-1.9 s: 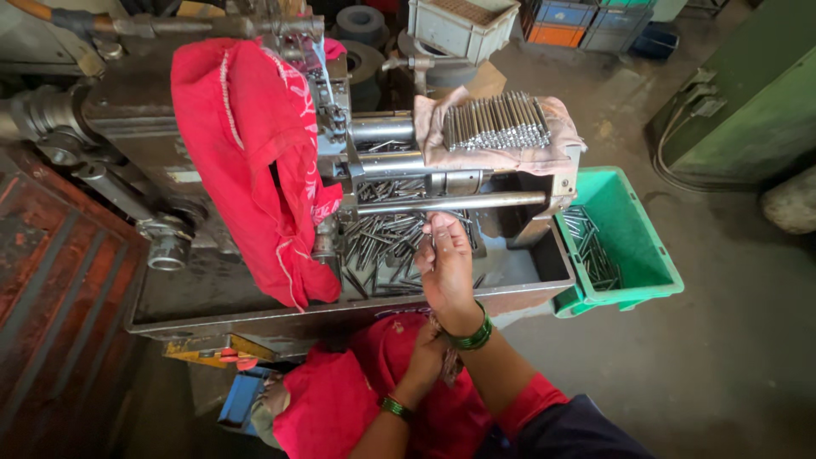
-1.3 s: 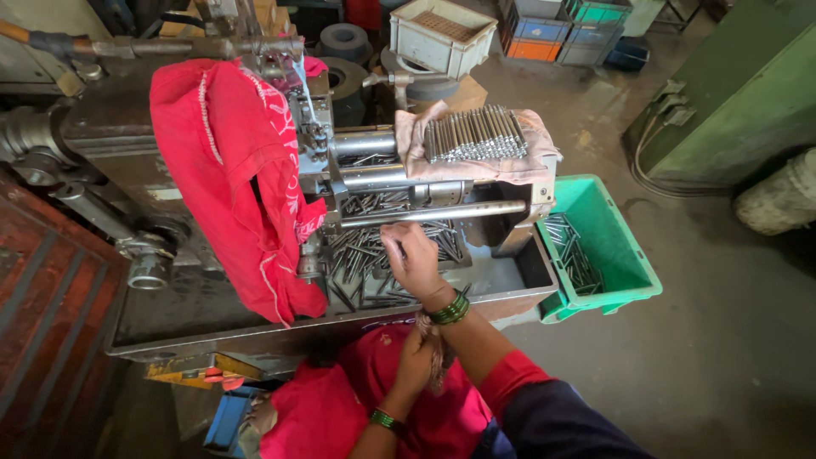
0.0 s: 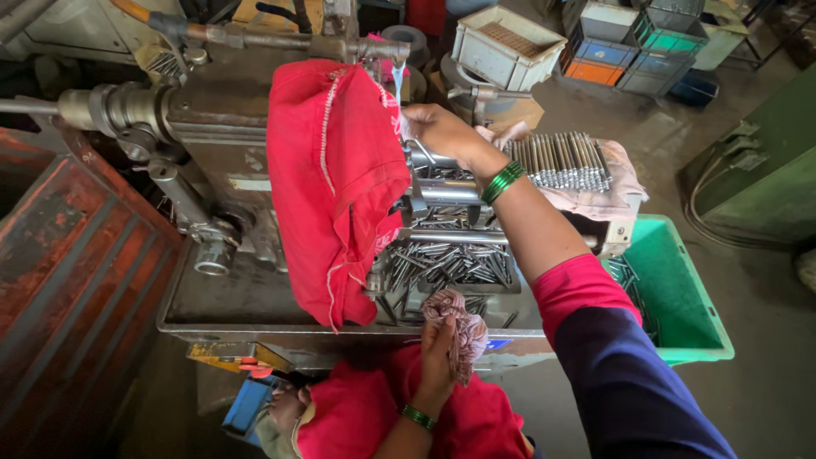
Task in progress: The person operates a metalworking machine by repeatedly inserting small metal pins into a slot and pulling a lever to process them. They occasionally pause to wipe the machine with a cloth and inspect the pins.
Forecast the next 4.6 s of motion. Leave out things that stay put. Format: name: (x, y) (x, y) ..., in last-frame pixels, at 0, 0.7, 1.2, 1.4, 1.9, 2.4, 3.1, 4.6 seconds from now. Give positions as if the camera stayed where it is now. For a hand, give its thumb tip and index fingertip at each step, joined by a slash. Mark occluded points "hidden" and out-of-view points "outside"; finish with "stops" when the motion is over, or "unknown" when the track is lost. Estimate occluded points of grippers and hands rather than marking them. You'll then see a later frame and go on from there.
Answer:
striped pink rag: (459, 329) (458, 328) (452, 328) (451, 329) (440, 325) (440, 325) (421, 329) (404, 338)
small steel pin: (423, 152) (441, 140) (454, 130) (421, 127) (409, 129) hidden hidden hidden
left hand: (450, 320)/(454, 305) (450, 316)/(453, 299) (442, 315)/(444, 299) (439, 317)/(442, 301) (427, 312)/(430, 297) (428, 312)/(430, 295) (401, 316)/(407, 298) (375, 324)/(399, 307)
right hand: (405, 128)/(390, 124) (403, 133)/(391, 131) (457, 113)/(448, 121) (453, 115)/(441, 113) (427, 129)/(416, 128) (431, 129)/(396, 127) (448, 141)/(406, 129) (445, 143)/(408, 130)

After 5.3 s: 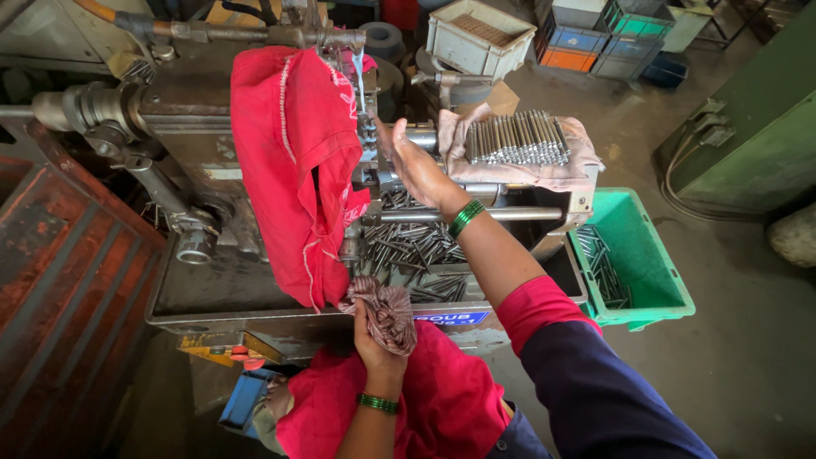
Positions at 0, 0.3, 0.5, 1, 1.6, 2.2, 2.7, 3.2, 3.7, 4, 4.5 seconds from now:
right hand: (405, 121)/(373, 114) (404, 121)/(372, 113) (404, 123)/(371, 114) (404, 122)/(373, 114) (404, 122)/(371, 115) (410, 115)/(372, 112) (407, 79)/(377, 116) (426, 47)/(401, 82) (465, 164)/(464, 126) (466, 161)/(468, 122) (465, 163)/(469, 147)

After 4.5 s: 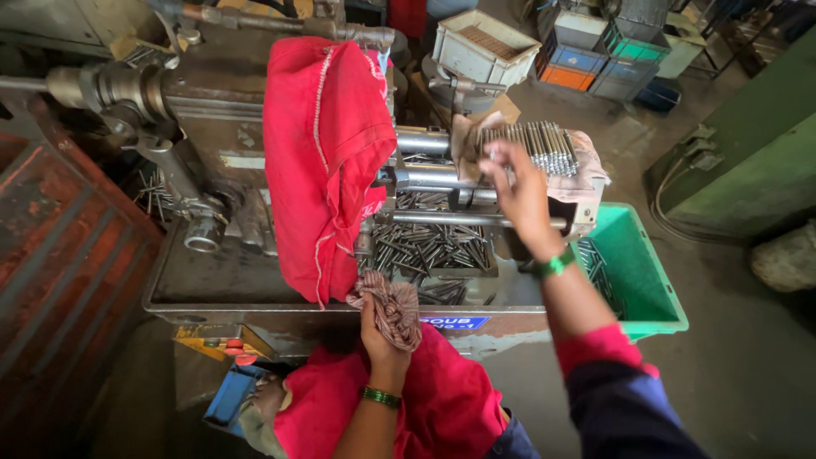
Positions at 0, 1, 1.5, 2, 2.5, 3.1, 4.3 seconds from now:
striped pink rag: (391, 310) (388, 315) (382, 317) (383, 319) (383, 318) (382, 321) (376, 322)
left hand: (364, 297)/(384, 283) (360, 303)/(378, 282) (352, 305)/(382, 292) (354, 307)/(378, 288) (353, 306)/(380, 291) stops
right hand: (482, 166)/(487, 151) (454, 272)/(451, 265) stops

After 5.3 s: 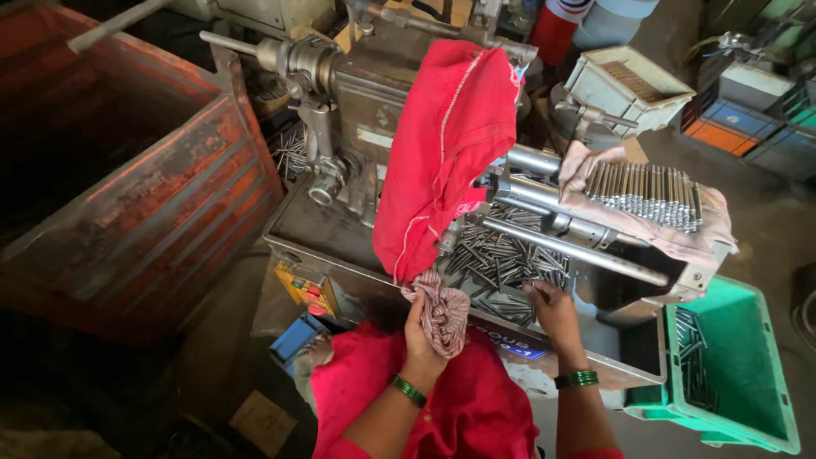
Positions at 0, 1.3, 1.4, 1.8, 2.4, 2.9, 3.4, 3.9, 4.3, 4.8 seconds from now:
striped pink rag: (440, 312) (463, 309) (463, 309) (462, 309) (461, 311) (458, 309) (462, 310) (441, 307) (423, 307) (407, 306)
small steel pin: (530, 287) hidden hidden hidden (528, 121) (515, 126) hidden hidden hidden hidden
left hand: (418, 292)/(444, 288) (442, 289)/(465, 283) (442, 289)/(466, 284) (443, 290)/(468, 285) (441, 290)/(463, 284) (438, 290)/(463, 283) (441, 289)/(466, 285) (418, 285)/(441, 278) (398, 288)/(417, 277) (385, 293)/(402, 281)
right hand: (528, 288)/(529, 287) (503, 118)/(501, 129) (502, 119)/(501, 131) (510, 120)/(507, 129) (557, 117)/(546, 115) (538, 128)/(521, 122) (546, 134)/(506, 122) stops

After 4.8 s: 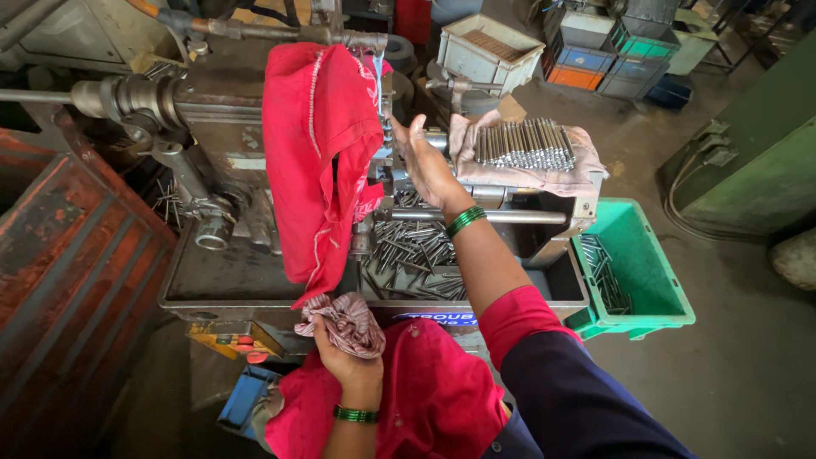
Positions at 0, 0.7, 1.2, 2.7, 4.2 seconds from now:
striped pink rag: (344, 324) (326, 323) (302, 328) (308, 325) (335, 312)
left hand: (316, 319)/(331, 300) (297, 321)/(311, 303) (271, 330)/(291, 308) (274, 326)/(289, 303) (305, 308)/(319, 292)
right hand: (424, 118)/(384, 114) (425, 119)/(387, 113) (422, 120)/(387, 114) (420, 120)/(388, 114) (452, 52)/(428, 93)

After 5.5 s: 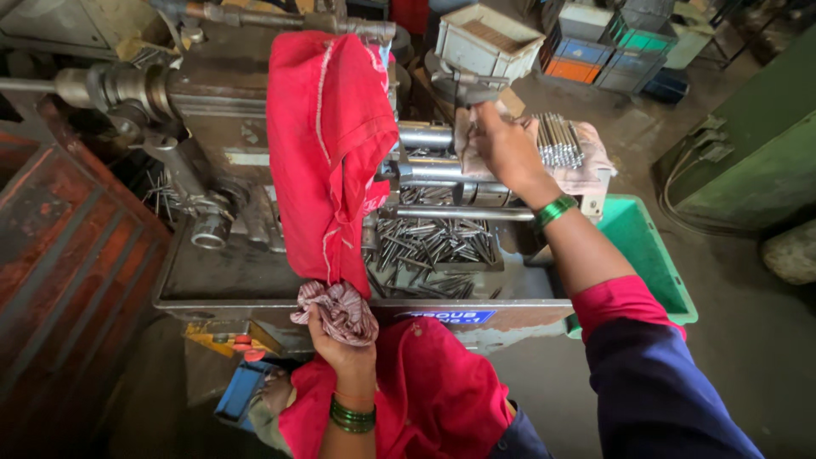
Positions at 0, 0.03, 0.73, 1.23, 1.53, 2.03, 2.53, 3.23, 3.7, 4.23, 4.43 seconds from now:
striped pink rag: (338, 312) (338, 314) (345, 312) (345, 315) (341, 317) (358, 321) (362, 321) (379, 333) (405, 342) (363, 321) (362, 320)
red cloth cover: (329, 150) (329, 150) (329, 150) (319, 142) (318, 145) (315, 148) (311, 150) stops
left hand: (310, 308)/(324, 290) (310, 308)/(326, 290) (316, 305)/(335, 291) (317, 305)/(337, 291) (312, 307)/(334, 292) (328, 307)/(365, 293) (334, 308)/(367, 293) (357, 323)/(387, 318) (390, 335)/(405, 309) (337, 310)/(356, 286) (336, 310)/(353, 286)
right hand: (476, 144)/(476, 112) (478, 145)/(477, 117) (460, 264)/(457, 254) (454, 271)/(451, 262) stops

